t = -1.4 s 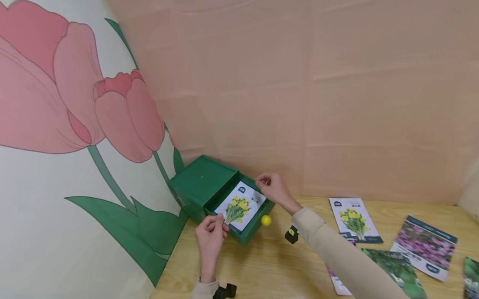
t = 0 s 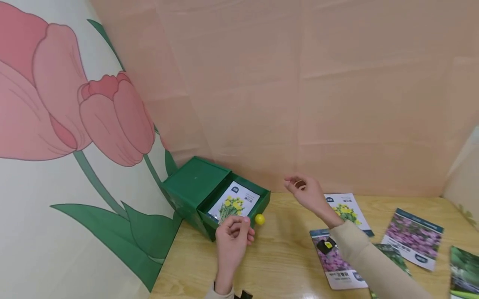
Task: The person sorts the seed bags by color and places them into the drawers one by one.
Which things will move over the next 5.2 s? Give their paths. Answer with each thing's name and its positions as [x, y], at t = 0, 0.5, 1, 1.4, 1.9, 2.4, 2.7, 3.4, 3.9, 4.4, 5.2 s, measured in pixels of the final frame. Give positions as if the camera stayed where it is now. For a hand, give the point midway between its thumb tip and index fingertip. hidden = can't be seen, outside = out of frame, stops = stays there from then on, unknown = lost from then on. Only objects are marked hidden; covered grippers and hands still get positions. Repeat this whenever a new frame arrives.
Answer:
yellow flower seed packet: [350, 213] [350, 213] [350, 213] [350, 213] [350, 213] [350, 213] [346, 211] [347, 210] [358, 207] [359, 208] [350, 219]
left hand: [258, 221] [282, 225] [304, 222] [315, 220] [315, 217] [317, 216] [318, 218] [320, 220] [325, 220] [329, 215] [330, 214]
right hand: [294, 182] [317, 187] [337, 194] [348, 200] [359, 208] [369, 218] [372, 223] [381, 223] [394, 221] [399, 220] [394, 227]

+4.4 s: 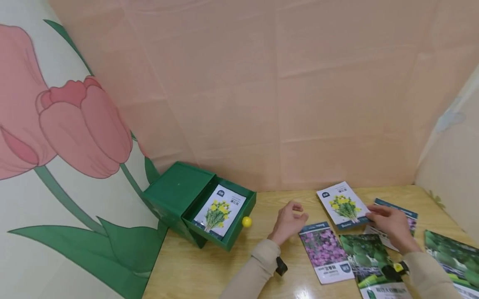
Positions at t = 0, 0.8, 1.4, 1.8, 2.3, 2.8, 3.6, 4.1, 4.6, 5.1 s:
yellow flower seed packet: [344, 206] [336, 219] [333, 229] [331, 226] [324, 218] [325, 218] [324, 217] [318, 216] [312, 215] [298, 213]
left hand: [315, 211] [316, 210] [313, 213] [313, 213] [309, 209] [309, 210] [309, 215] [305, 218] [299, 221] [292, 223]
right hand: [379, 210] [375, 218] [366, 222] [368, 218] [367, 226] [367, 222] [365, 218] [359, 208] [349, 201] [338, 192]

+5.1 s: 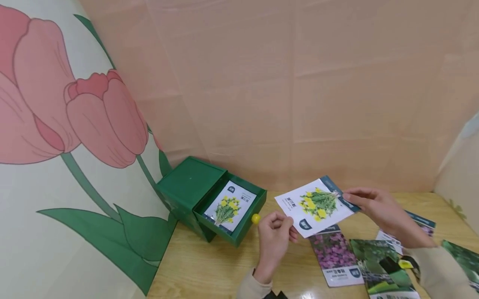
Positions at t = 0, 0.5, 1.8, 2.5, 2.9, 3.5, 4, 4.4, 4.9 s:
yellow flower seed packet: [317, 206] [301, 201] [264, 194] [245, 196] [237, 198] [235, 202] [234, 204] [234, 204] [237, 209]
left hand: [302, 222] [289, 218] [260, 216] [242, 218] [234, 219] [232, 222] [231, 225] stops
right hand: [350, 194] [334, 183] [297, 175] [278, 176] [269, 176] [266, 182] stops

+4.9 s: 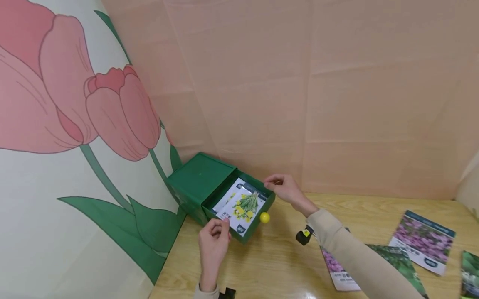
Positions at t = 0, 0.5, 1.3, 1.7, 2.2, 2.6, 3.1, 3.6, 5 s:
left hand: [236, 224] [232, 221] [222, 209] [214, 203] stops
right hand: [274, 184] [278, 183] [282, 197] [281, 206] [274, 218] [273, 218] [272, 219] [272, 218] [266, 214]

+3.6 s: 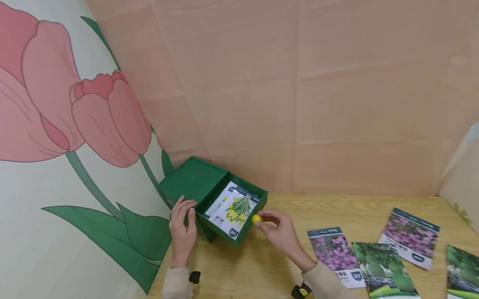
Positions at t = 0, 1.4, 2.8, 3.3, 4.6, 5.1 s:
green drawer with yellow knob: [234, 211] [231, 210] [227, 208] [226, 206] [224, 205] [221, 203]
right hand: [265, 220] [259, 216] [252, 213] [252, 211] [245, 208] [240, 206]

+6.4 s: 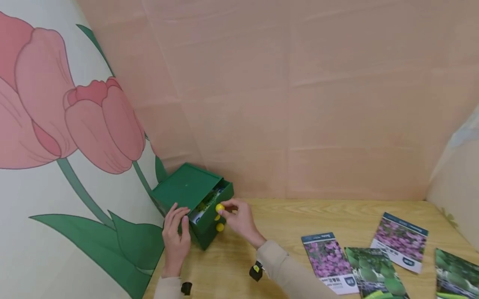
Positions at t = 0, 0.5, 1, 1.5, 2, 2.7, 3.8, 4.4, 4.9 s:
right hand: [228, 208] [225, 207] [222, 206] [220, 205] [219, 204] [219, 202] [225, 208] [223, 216] [224, 217]

